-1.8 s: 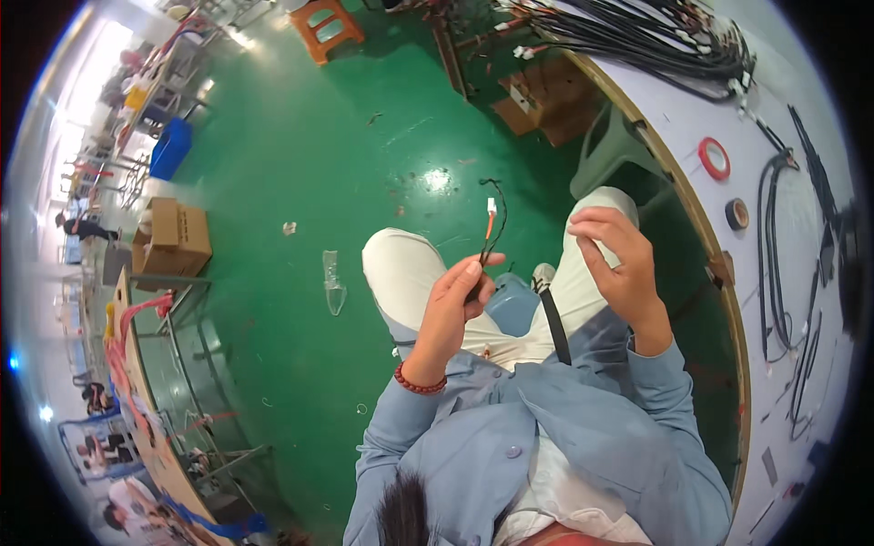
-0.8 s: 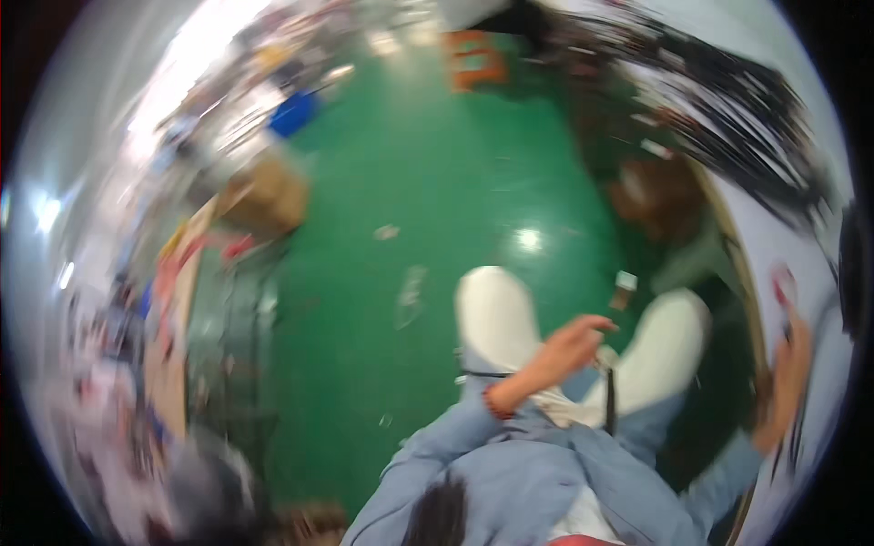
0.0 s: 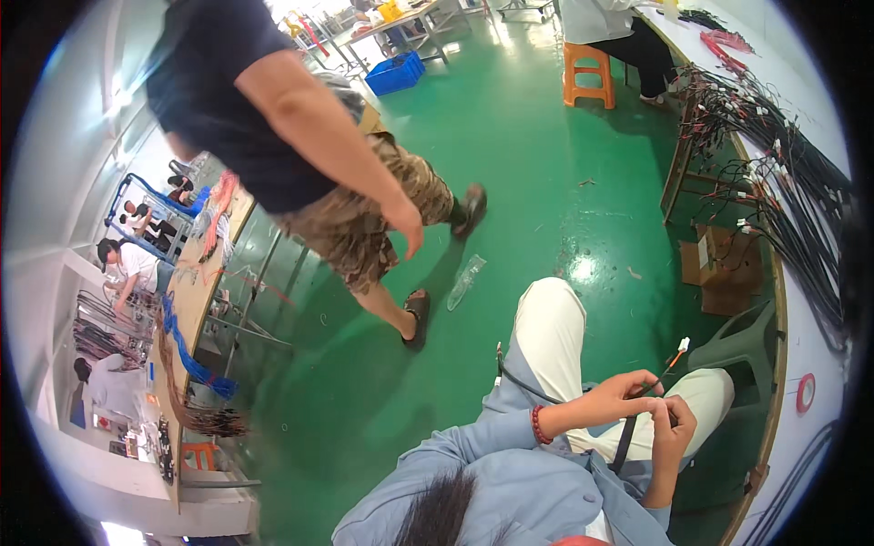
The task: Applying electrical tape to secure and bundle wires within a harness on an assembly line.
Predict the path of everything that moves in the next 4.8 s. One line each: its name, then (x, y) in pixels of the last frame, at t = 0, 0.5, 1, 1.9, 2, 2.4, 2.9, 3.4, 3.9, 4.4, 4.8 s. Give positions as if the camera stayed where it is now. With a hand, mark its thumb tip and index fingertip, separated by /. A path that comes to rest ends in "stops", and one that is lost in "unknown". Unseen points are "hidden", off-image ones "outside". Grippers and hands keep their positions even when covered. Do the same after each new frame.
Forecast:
black tape roll: (669, 414) (659, 408) (662, 409) (652, 379) (644, 374) (643, 388) (648, 399) (672, 362) (656, 390) (654, 395) (649, 408)
black wire harness with white connectors: (654, 384) (653, 390) (649, 383) (642, 375) (642, 384) (643, 393) (645, 387) (651, 390) (643, 395) (641, 414) (640, 412)
left hand: (654, 404)/(659, 394) (655, 413)/(649, 404) (650, 399)/(645, 401) (630, 379)/(644, 343) (634, 385)/(645, 340) (634, 394)/(647, 361) (634, 391)/(647, 383) (636, 393)/(643, 383) (635, 395)/(632, 389) (629, 411)/(621, 419) (631, 413)/(631, 409)
right hand: (658, 406)/(657, 415) (679, 406)/(679, 376) (657, 402)/(668, 388) (652, 392)/(650, 381) (646, 389)/(642, 384) (641, 408)/(642, 402) (644, 414)/(645, 406) (681, 407)/(670, 395) (647, 417)/(667, 367) (647, 419)/(660, 374) (642, 430)/(649, 392)

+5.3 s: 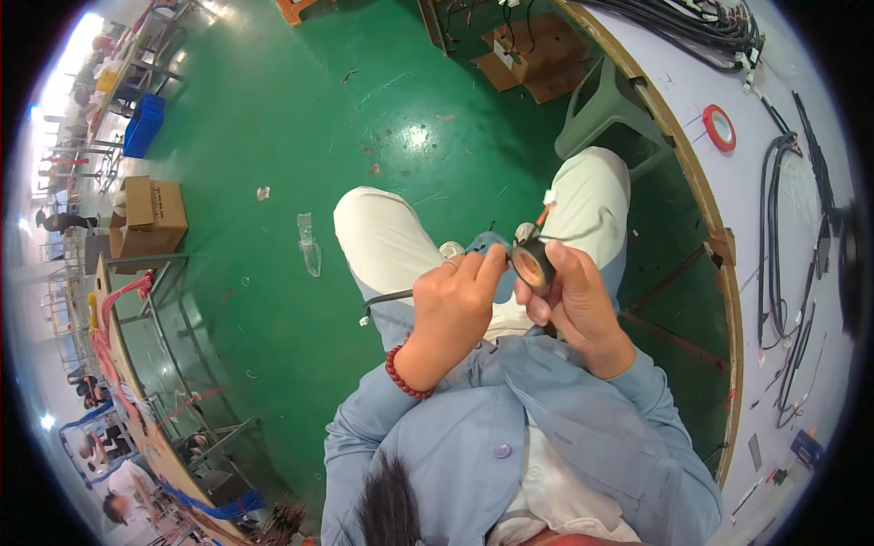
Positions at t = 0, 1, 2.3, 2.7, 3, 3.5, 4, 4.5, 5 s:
black tape roll: (531, 265) (531, 272) (524, 282) (529, 283) (632, 249) (740, 207) (751, 207) stops
black wire harness with white connectors: (513, 250) (509, 257) (513, 260) (514, 260) (482, 235) (449, 173) (304, 93) hidden hidden
black wire harness with white connectors: (772, 235) (772, 235) (772, 235) (772, 235) (772, 235) (772, 235) (772, 235) (772, 235) (753, 191)
left hand: (489, 272)/(497, 256) (485, 265)/(492, 251) (490, 263)/(495, 254) (487, 266)/(497, 253) (468, 247)/(472, 237) (444, 177)/(458, 193) (268, 119)/(270, 96) outside (515, 121)/(525, 122)
right hand: (557, 241)/(528, 276) (528, 285)/(508, 269) (525, 288)/(503, 271) (533, 266)/(517, 267) (557, 306)/(564, 322) (736, 206)/(744, 205) (438, 287)/(417, 235) unknown

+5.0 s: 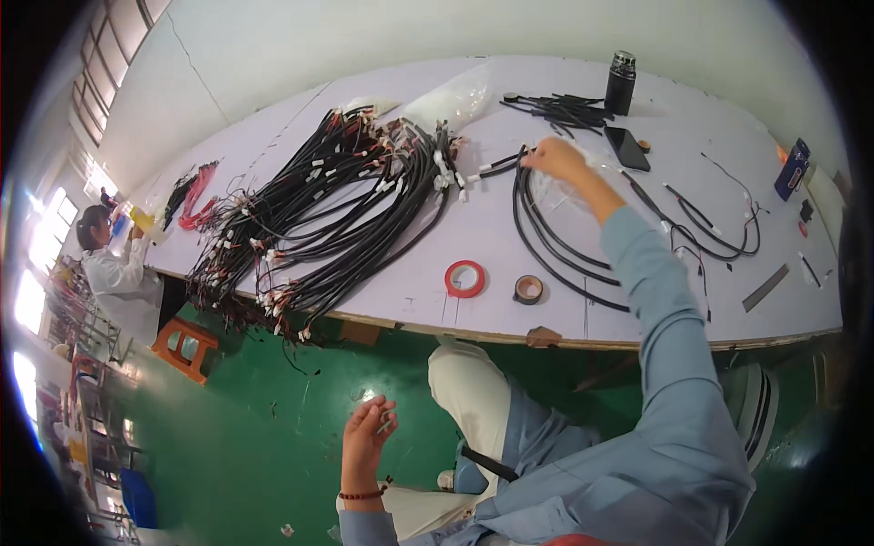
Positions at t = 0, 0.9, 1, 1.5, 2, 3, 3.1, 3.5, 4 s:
black wire harness with white connectors: (545, 235) (409, 475) (407, 504) (420, 493) (479, 488) (412, 484) (406, 492) (436, 494) (452, 476)
left hand: (374, 409)/(381, 400) (323, 513)/(362, 480) (285, 529)/(321, 511) outside (359, 530)/(353, 521) outside outside (358, 540)/outside (365, 530)/(349, 540)
right hand: (531, 165)/(537, 163) (463, 513)/(455, 496) (518, 485)/(506, 472) (538, 461)/(534, 456) (709, 237)/(701, 226) (524, 458)/(521, 452) (521, 450)/(520, 446) (546, 413)/(547, 411) (559, 402)/(556, 405)

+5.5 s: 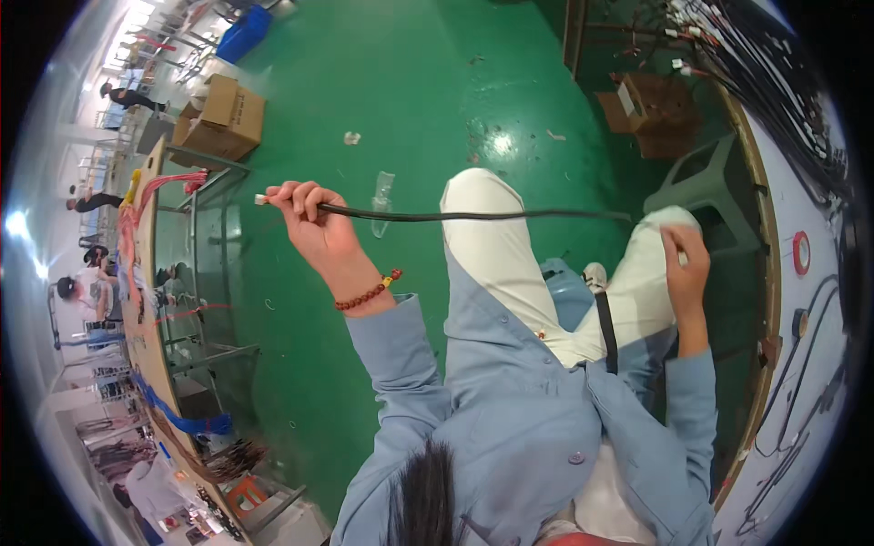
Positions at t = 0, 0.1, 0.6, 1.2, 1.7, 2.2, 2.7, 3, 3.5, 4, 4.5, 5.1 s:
black tape roll: (800, 324) (800, 324) (800, 324) (800, 324) (800, 324) (800, 324) (800, 324) (800, 324) (800, 318) (650, 313) (642, 297) (644, 310)
black wire harness with white connectors: (451, 216) (433, 195) (609, 191) (640, 259) (644, 267) (644, 266) (634, 272) (627, 270) (634, 277) (635, 289) (636, 301) (633, 299)
left hand: (269, 198)/(270, 193) (233, 199)/(235, 192) (612, 205)/(623, 212) (631, 263)/(640, 256) (635, 267)/(639, 279) (633, 267)/(636, 280) (628, 278)/(627, 287) (624, 272)/(618, 284) (629, 281)/(626, 292) (633, 292)/(632, 301) (629, 304)/(628, 315) (627, 301)/(626, 314)
right hand: (668, 241)/(667, 236) (630, 182)/(633, 171) (625, 201)/(619, 190) (659, 244)/(657, 249) (663, 251)/(663, 256) (649, 269)/(643, 272) (644, 273)/(640, 283) (786, 333)/(811, 307) (796, 325)/(810, 308) (642, 308)/(635, 308) (652, 304)/(622, 281) (646, 324)/(630, 279)

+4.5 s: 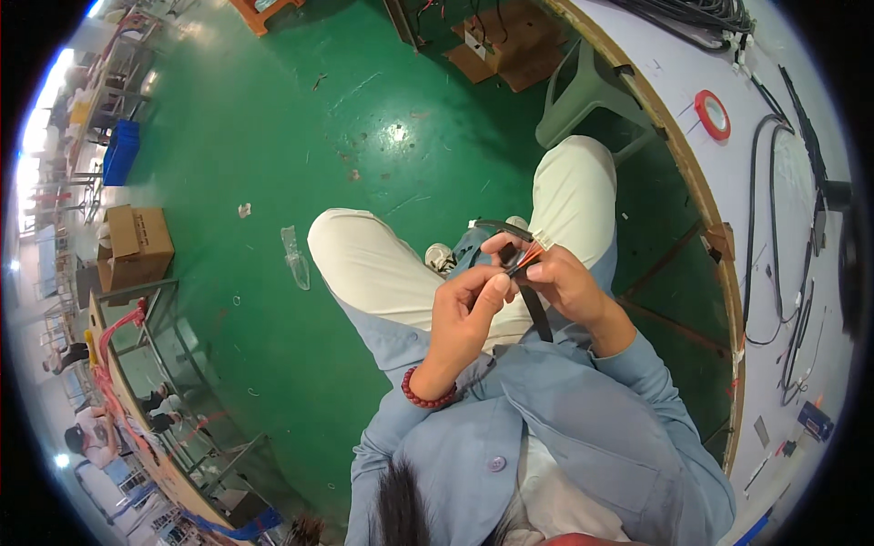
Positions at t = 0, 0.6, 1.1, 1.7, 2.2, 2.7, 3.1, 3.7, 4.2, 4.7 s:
black tape roll: (519, 262) (529, 273) (511, 274) (490, 256) (503, 285) (472, 245) (487, 256) (656, 203) (750, 173) (734, 170)
black wire harness with white connectors: (513, 269) (510, 268) (494, 256) (496, 270) (493, 277) (480, 266) (496, 280) (483, 262) (445, 214) (479, 230)
left hand: (504, 279)/(515, 285) (499, 276)/(511, 286) (480, 264)/(479, 257) (485, 278)/(491, 283) (483, 284)/(478, 280) (474, 281)/(477, 278) (476, 291)/(491, 304) (473, 268)/(471, 266) (436, 221)/(454, 207) (484, 229)/(507, 239)
right hand: (532, 265)/(491, 255) (539, 287)/(500, 247) (518, 296)/(504, 259) (520, 296)/(499, 267) (513, 303)/(494, 282) (535, 303)/(515, 321) (513, 289)/(471, 222) (497, 276)/(490, 270) (742, 157)/(746, 157) (596, 208)/(587, 182)

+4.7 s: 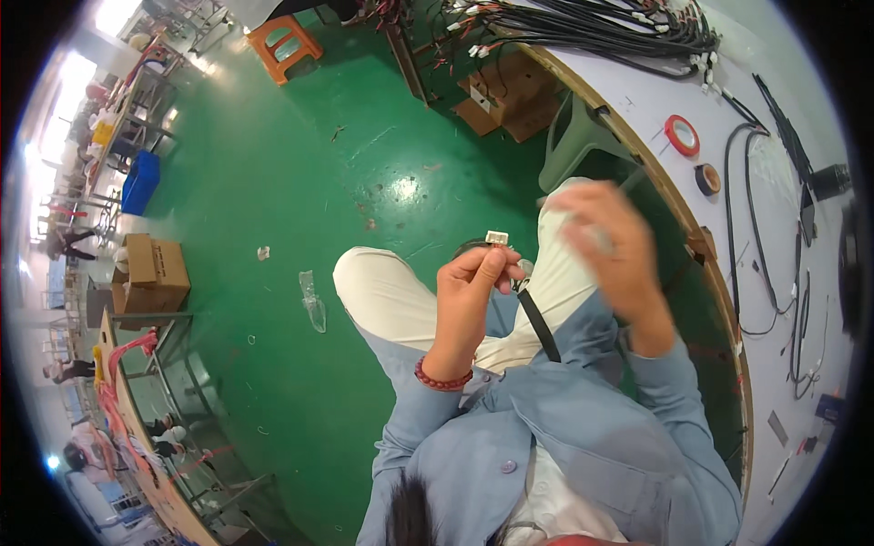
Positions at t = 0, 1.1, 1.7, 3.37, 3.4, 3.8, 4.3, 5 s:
red tape roll: (681, 135) (681, 135) (681, 135) (533, 296) (533, 296) (536, 301) (540, 300) (548, 311)
black wire harness with white connectors: (492, 251) (521, 272) (513, 270) (528, 291) (528, 291) (529, 295) (536, 303) (525, 281)
left hand: (496, 250)/(515, 259) (508, 282)/(522, 281) (505, 290)/(509, 262) (519, 308)/(500, 259) (519, 309)/(499, 260) (520, 312)/(501, 261) (525, 316)/(509, 266) (506, 298)/(508, 293)
right hand: (584, 222)/(575, 203) (539, 244)/(526, 242) (568, 225)/(561, 210) (540, 318)/(519, 275) (541, 318)/(520, 275) (545, 322)/(525, 279) (552, 329)/(531, 295) (552, 319)/(525, 297)

